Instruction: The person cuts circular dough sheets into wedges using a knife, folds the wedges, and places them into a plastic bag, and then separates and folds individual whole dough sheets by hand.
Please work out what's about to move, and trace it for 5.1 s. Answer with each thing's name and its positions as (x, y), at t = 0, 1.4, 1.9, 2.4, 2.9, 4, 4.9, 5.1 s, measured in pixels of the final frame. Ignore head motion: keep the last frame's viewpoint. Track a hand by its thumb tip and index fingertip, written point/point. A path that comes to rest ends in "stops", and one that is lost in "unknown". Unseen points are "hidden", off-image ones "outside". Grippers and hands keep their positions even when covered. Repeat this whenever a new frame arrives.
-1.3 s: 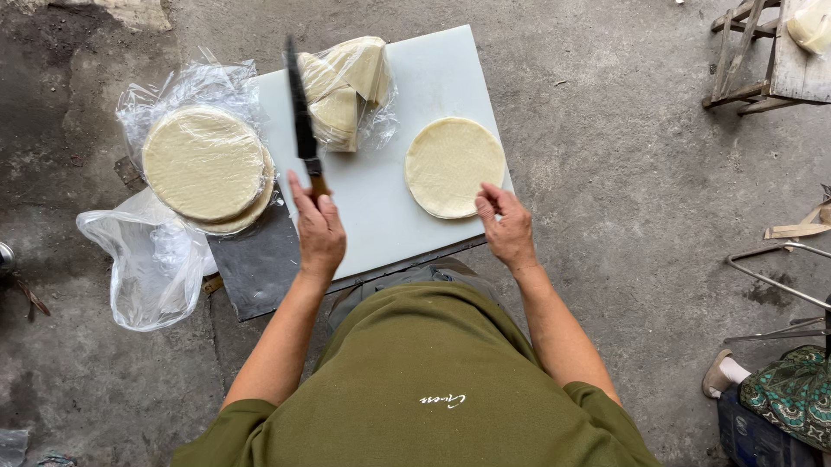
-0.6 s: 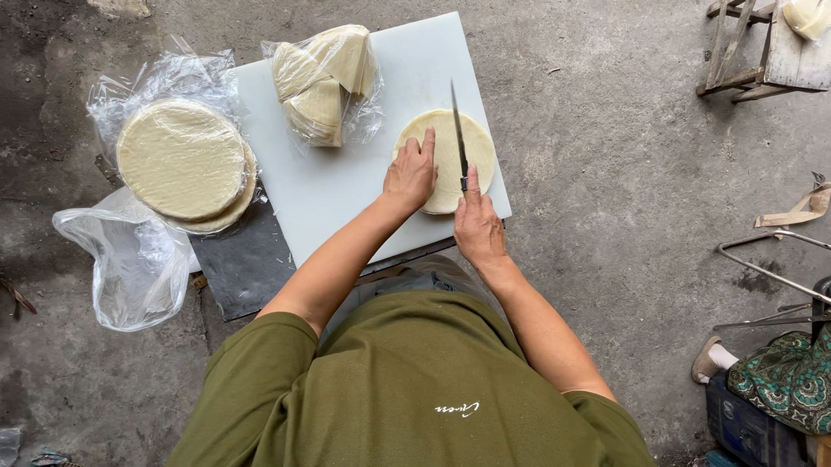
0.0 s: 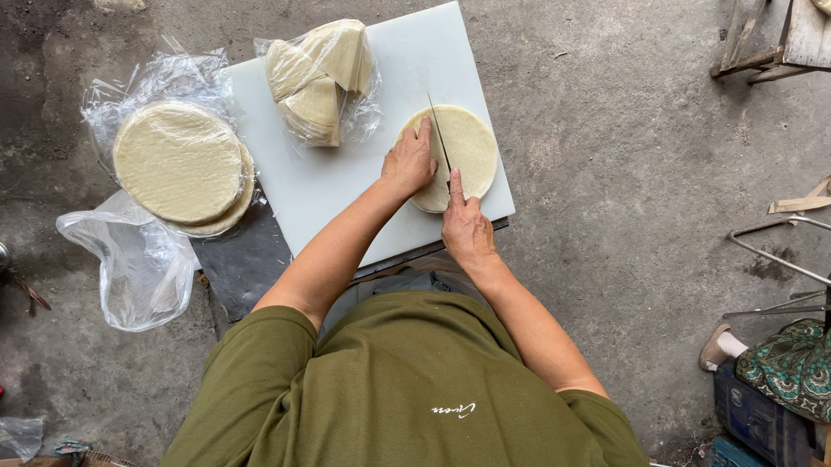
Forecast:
knife with wooden handle: (447, 166) (445, 159) (446, 171) (450, 183) (454, 201) (466, 215) (469, 246) (478, 268)
left hand: (432, 165)/(423, 116) (422, 181)/(449, 120) (420, 182)/(448, 120) (419, 183)/(446, 119) (418, 184)/(447, 121) (441, 196)/(462, 161) (440, 193)/(460, 156) (440, 190)/(454, 150)
right hand: (449, 209)/(459, 168) (453, 194)/(461, 188) (455, 201)/(463, 199) (458, 211)/(465, 208) (465, 229)/(474, 221) (474, 240)/(481, 234) (484, 274)/(491, 264) (495, 298)/(501, 291)

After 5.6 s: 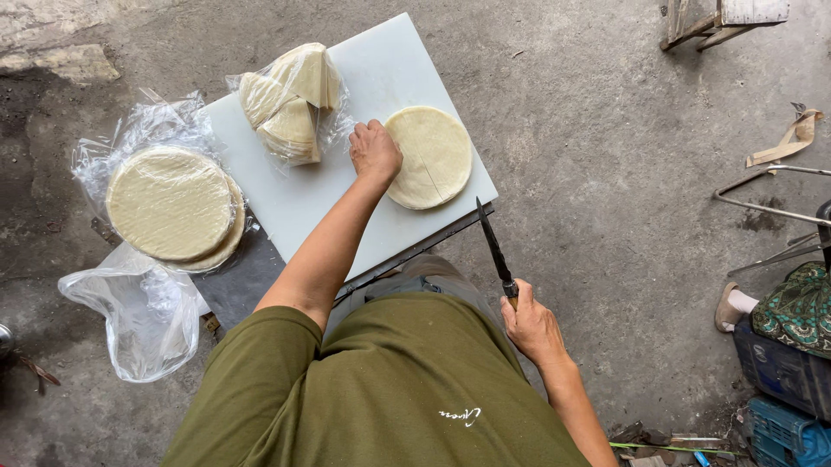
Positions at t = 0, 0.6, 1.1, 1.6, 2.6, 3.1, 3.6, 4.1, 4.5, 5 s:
knife with wooden handle: (500, 262) (394, 251) (368, 255) stops
stack of dough sheets: (426, 157) (442, 165) (448, 165) (434, 170) (443, 165) (447, 169) (451, 179) (456, 181) (451, 171) (392, 190)
left hand: (396, 145)/(375, 130) (414, 143)/(403, 140) (421, 149)/(421, 135) (407, 176)/(409, 162) (449, 205)/(454, 209) (454, 213)/(459, 226) (444, 230)/(429, 239) (442, 189)/(399, 178) (455, 192)/(436, 174) (367, 196)/(355, 190)
right hand: (505, 301)/(518, 281) (423, 263)/(413, 239) (434, 225)/(452, 197) (440, 208)/(437, 190) (420, 135)/(419, 123) (421, 141)/(418, 121) (426, 152)/(420, 137) (435, 150)/(425, 139) (450, 149)/(438, 133) (412, 160)/(417, 139)

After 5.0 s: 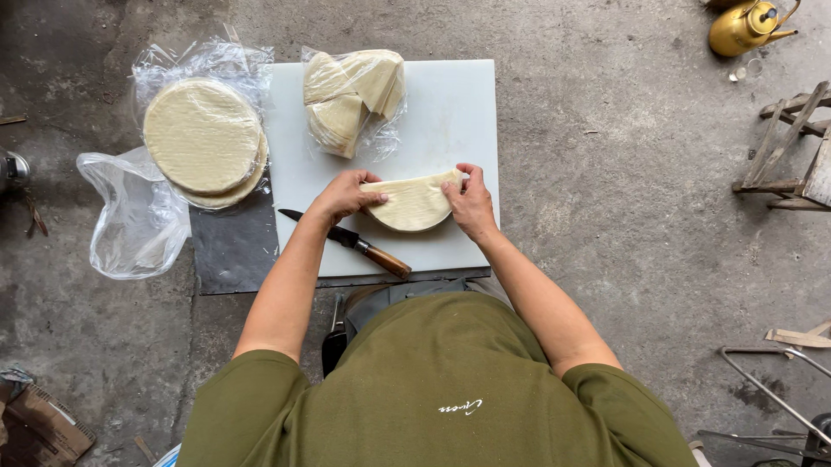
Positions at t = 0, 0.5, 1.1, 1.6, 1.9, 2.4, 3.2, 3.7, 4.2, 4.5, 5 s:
knife with wooden handle: (347, 239) (347, 239) (347, 239) (371, 231) (414, 195) (436, 190) stops
stack of dough sheets: (413, 202) (389, 186) (397, 180) (397, 180) (397, 176) (406, 174) stops
left hand: (389, 197)/(383, 187) (378, 197)/(376, 167) (360, 201)/(355, 173) (278, 193)/(267, 183) (397, 199)/(391, 183) (419, 196)/(416, 181) (384, 175)/(379, 164) (420, 200)/(418, 182) (422, 198)/(419, 179) (419, 195)/(424, 167) (409, 199)/(430, 171)
right hand: (445, 184)/(459, 167) (399, 198)/(403, 161) (369, 254)/(378, 220) (419, 267)/(421, 246) (443, 244)/(445, 212) (453, 239)/(449, 208) (454, 242)/(453, 209) (453, 238)/(452, 207) (451, 238)/(452, 209) (449, 238)/(454, 211) (449, 231)/(464, 232)

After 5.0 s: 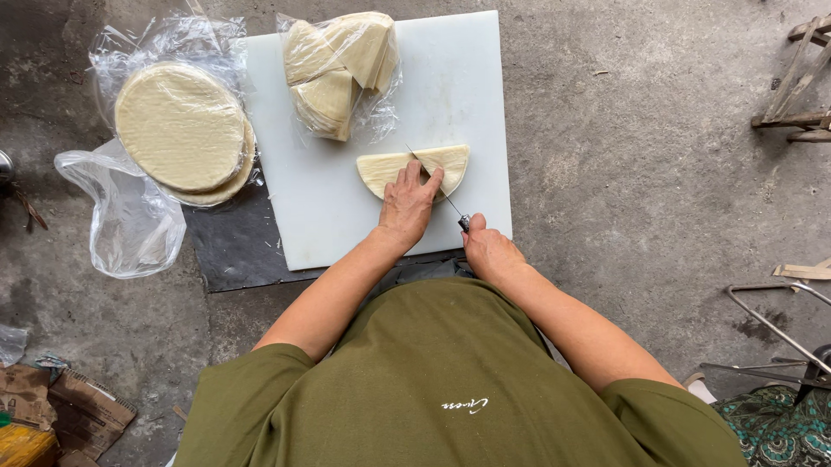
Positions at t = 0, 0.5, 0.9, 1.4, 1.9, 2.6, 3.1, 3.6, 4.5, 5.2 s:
knife with wooden handle: (456, 210) (449, 206) (465, 228) (535, 306) (472, 291) (440, 258) (406, 220) stops
stack of dough sheets: (414, 171) (414, 171) (414, 171) (414, 178) (422, 165) (430, 163) (410, 182) (417, 183) stops
left hand: (418, 200)/(438, 168) (417, 202)/(438, 170) (414, 201)/(435, 167) (378, 179)/(365, 149) (376, 166)/(362, 143) (388, 169)/(374, 158) (370, 193)/(359, 164) (384, 197)/(390, 171) (380, 203)/(410, 182) (368, 207)/(411, 183)
right hand: (464, 233)/(480, 232) (455, 229)/(475, 227) (472, 256)/(494, 251) (528, 332)/(551, 331) (456, 317)/(476, 317) (422, 292)/(440, 292) (399, 261)/(424, 234) (396, 259)/(423, 230) (401, 258)/(418, 249) (399, 247)/(412, 253)

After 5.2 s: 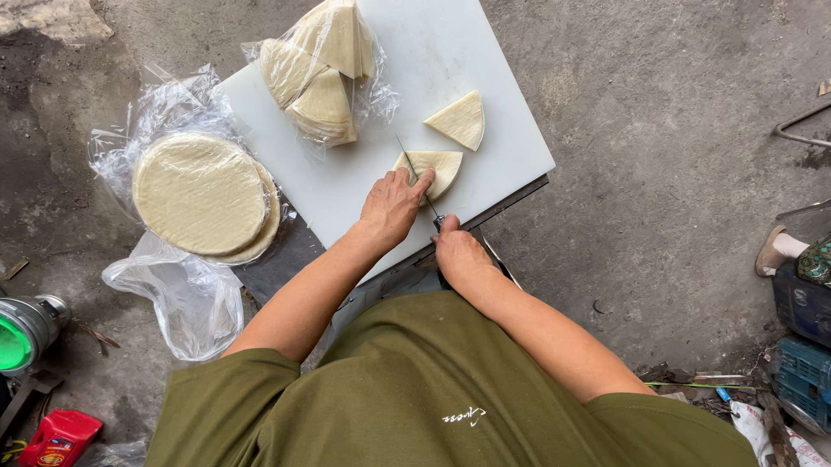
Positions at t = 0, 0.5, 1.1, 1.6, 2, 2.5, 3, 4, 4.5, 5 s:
knife with wooden handle: (430, 205) (429, 201) (491, 279) (374, 247) (373, 259) stops
dough wedge: (460, 121) (460, 121) (460, 121) (460, 121) (460, 121) (460, 121) (460, 121) (460, 121) (443, 127) (446, 121)
dough wedge: hidden hidden hidden (391, 206) (394, 198) (400, 202) (406, 233) hidden hidden hidden
left hand: (397, 207)/(429, 169) (401, 203)/(429, 165) (393, 202)/(425, 164) (364, 201)/(343, 180) (396, 192)/(376, 180) (401, 190)/(384, 180) (406, 219)/(396, 205) (397, 162)/(371, 156) (392, 174)/(375, 166) (403, 152)/(381, 136)
right hand: (440, 234)/(453, 235) (428, 233)/(450, 230) (502, 309)/(519, 303) (413, 252)/(397, 237) (432, 208)/(442, 192) (445, 189)/(454, 181) (427, 240)/(432, 190) (453, 148)/(477, 137) (443, 135)/(469, 117) (438, 132)/(457, 114)

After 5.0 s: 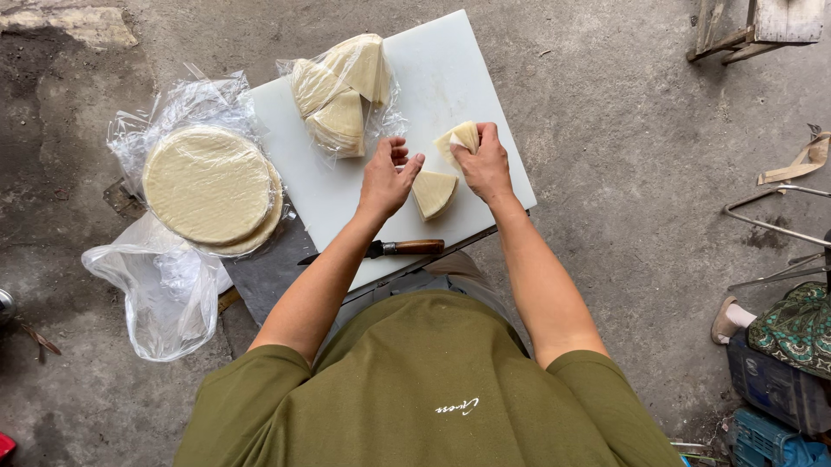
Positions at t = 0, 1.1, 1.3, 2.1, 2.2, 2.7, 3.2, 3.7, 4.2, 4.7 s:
stack of dough sheets: (434, 192) (434, 192) (434, 192) (434, 192) (434, 192) (434, 192) (434, 192) (434, 192) (434, 192) (432, 209)
clear plastic bag of dough wedges: (341, 95) (341, 95) (341, 95) (357, 106) (359, 109) (355, 116) (364, 119) (368, 122) (387, 134) (388, 136)
left hand: (422, 155)/(402, 141) (410, 174)/(384, 165) (391, 172)/(378, 164) (416, 136)/(392, 146) (415, 138)/(391, 149) (421, 147)/(405, 143) (431, 151)/(401, 150) (433, 154)/(425, 146) (434, 194)/(422, 184) (442, 226)/(409, 220)
right hand: (454, 143)/(471, 132) (434, 160)/(441, 133) (407, 144)/(422, 124) (423, 107)/(422, 127) (409, 108)/(405, 122) (426, 124)/(428, 108) (424, 116)/(413, 114) (422, 124)/(422, 109) (489, 108)/(493, 105) (449, 227)/(449, 199)

